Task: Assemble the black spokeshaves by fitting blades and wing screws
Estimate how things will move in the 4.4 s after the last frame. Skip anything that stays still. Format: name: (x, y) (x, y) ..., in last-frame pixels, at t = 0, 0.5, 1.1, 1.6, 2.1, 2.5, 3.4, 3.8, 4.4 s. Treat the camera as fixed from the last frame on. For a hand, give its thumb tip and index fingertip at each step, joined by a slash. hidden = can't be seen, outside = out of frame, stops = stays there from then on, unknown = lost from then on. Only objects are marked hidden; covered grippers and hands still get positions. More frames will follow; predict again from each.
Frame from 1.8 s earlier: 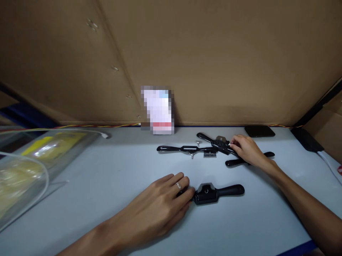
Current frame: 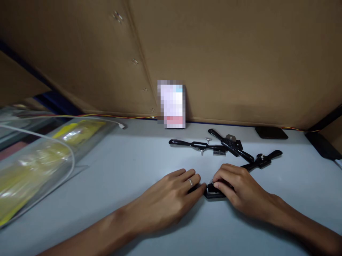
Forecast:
silver wing screw: (214, 183) (216, 182) (214, 184) (216, 185) (215, 186) (218, 188) stops
left hand: (197, 191)/(205, 190) (196, 191)/(207, 189) (196, 191)/(206, 191) (199, 194)/(208, 194) (200, 195)/(207, 196) (200, 194)/(208, 195) (200, 197)/(203, 200) (201, 197)/(206, 198) (202, 196)/(204, 201)
right hand: (215, 183)/(215, 191) (217, 182)/(217, 187) (215, 182)/(215, 191) (217, 185)/(214, 193) (217, 182)/(221, 191) (217, 179)/(217, 185) (216, 184)/(218, 190) (219, 180)/(234, 196) (215, 191)/(232, 204)

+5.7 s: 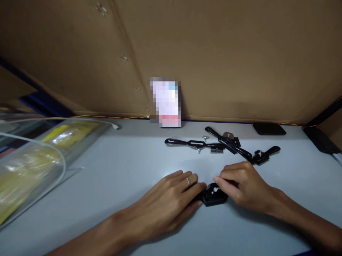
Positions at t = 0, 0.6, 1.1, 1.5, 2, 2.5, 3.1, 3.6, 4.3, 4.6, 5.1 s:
black spokeshave: (215, 196) (213, 196) (212, 196) (211, 196) (212, 194) (217, 196) (216, 197) (216, 196) (213, 195) (217, 196) (221, 193)
left hand: (200, 196)/(207, 191) (198, 196)/(201, 198) (198, 196)/(201, 199) (198, 196)/(201, 199) (197, 196)/(199, 202) (198, 197)/(202, 197) (198, 198)/(202, 197) (197, 196)/(201, 198) (198, 196)/(201, 199) (199, 195)/(201, 200) (197, 184)/(204, 182)
right hand: (216, 177)/(234, 191) (215, 181)/(229, 197) (213, 187)/(229, 204) (213, 189)/(229, 204) (210, 192)/(231, 208) (220, 177)/(216, 181) (218, 192)/(212, 191) (218, 192)/(215, 192) (215, 187)/(216, 193) (219, 189)/(214, 191) (219, 184)/(212, 181)

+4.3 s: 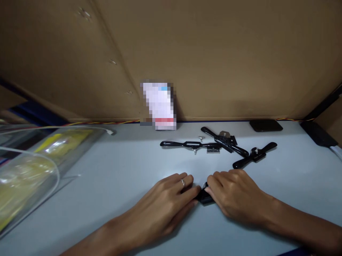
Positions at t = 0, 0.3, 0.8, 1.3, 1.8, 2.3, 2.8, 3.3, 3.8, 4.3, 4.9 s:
black spokeshave: (206, 196) (209, 196) (210, 191) (235, 177) (268, 160) stops
black spokeshave body: (192, 145) (192, 145) (192, 145) (193, 145) (187, 153) (191, 163) (202, 173) (208, 179) (208, 183) (211, 188) (210, 186)
slotted steel blade: (213, 150) (213, 150) (213, 150) (213, 150) (213, 150) (213, 148) (222, 150) (225, 151) (224, 153) (225, 152) (229, 163)
left hand: (194, 196)/(199, 199) (195, 196)/(198, 201) (193, 185)/(201, 182) (185, 159)/(187, 146) (186, 165)/(186, 153) (186, 163)/(194, 151) (191, 179)/(196, 174) (190, 185)/(201, 180) (192, 189)/(199, 187) (195, 195)/(204, 189) (194, 190)/(203, 183)
right hand: (212, 187)/(213, 192) (217, 189)/(211, 190) (217, 183)/(210, 181) (243, 169)/(230, 167) (238, 144)/(235, 143) (219, 154)/(213, 149) (231, 154)/(225, 158) (229, 143)/(230, 141) (230, 147)/(227, 149) (226, 157)/(222, 153) (227, 165)/(223, 161)

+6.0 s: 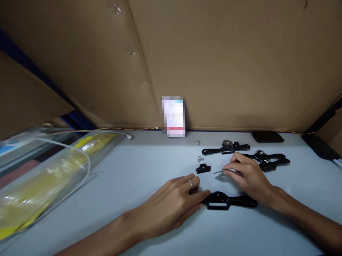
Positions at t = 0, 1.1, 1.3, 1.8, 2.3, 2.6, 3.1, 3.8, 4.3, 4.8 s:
silver wing screw: (200, 159) (200, 159) (200, 159) (200, 159) (200, 159) (200, 159) (200, 159) (197, 161) (202, 178) (209, 205)
slotted steel blade: (221, 171) (218, 189) (217, 188) (220, 187) (217, 193) stops
left hand: (203, 201)/(211, 195) (201, 200)/(203, 198) (201, 199)/(199, 203) (202, 199)/(208, 194) (201, 199)/(204, 198) (201, 198)/(205, 196) (202, 200)/(207, 197) (192, 170)/(202, 166) (188, 169)/(187, 174) (208, 198)/(211, 201)
right hand: (226, 169)/(221, 173) (218, 182)/(223, 189) (218, 180)/(223, 188) (220, 192)/(219, 178) (219, 188)/(218, 184) (220, 191)/(220, 191) (220, 191)/(219, 193) (220, 179)/(221, 187) (225, 174)/(223, 182) (208, 212)/(213, 209)

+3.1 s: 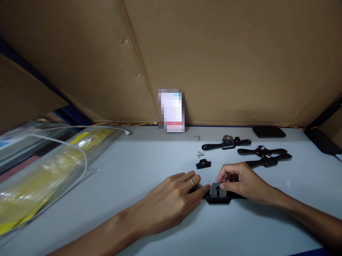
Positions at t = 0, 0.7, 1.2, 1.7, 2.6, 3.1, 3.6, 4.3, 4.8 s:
silver wing screw: (200, 154) (197, 156) (201, 173) (208, 201) (224, 168) (226, 168) (225, 168) (226, 173) hidden
black blade cap: (203, 164) (203, 164) (203, 164) (203, 164) (203, 164) (203, 165) (192, 173) (187, 171) (205, 196)
left hand: (203, 195)/(207, 192) (192, 166)/(202, 161) (188, 164)/(187, 169) (208, 194)/(211, 196) (203, 191)/(209, 184) (196, 172)/(205, 160) (192, 174)/(199, 169) (188, 169)/(201, 164) (183, 218)/(213, 207)
right hand: (220, 187)/(220, 188) (221, 174)/(222, 182) (225, 169)/(223, 177) (208, 208)/(213, 204) (223, 168)/(225, 174) (227, 165)/(225, 170) (227, 166)/(225, 172) (229, 164)/(224, 168) (215, 190)/(208, 193)

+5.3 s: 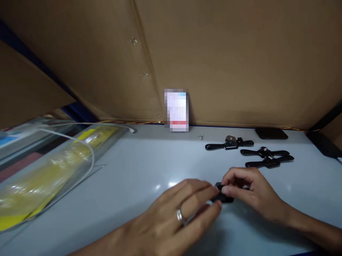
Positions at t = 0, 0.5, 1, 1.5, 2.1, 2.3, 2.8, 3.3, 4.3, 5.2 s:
silver wing screw: hidden hidden (230, 172) (232, 173) (220, 185) (219, 184) (220, 185) (221, 186) (220, 186) (223, 189)
left hand: (198, 206)/(216, 199) (200, 185)/(212, 183) (202, 187)/(212, 185) (204, 193)/(212, 191) (201, 191)/(211, 192) (201, 191)/(211, 192) (200, 193)/(211, 196) (198, 196)/(213, 194) (200, 196)/(212, 195) (197, 198)/(212, 195)
right hand: (221, 189)/(225, 195) (226, 188)/(226, 196) (234, 167)/(230, 166) (235, 174)/(234, 178) (221, 182)/(223, 188) (220, 182)/(222, 189) (220, 185)/(221, 193) (222, 183)/(227, 192) (224, 186)/(229, 199) (221, 176)/(213, 177)

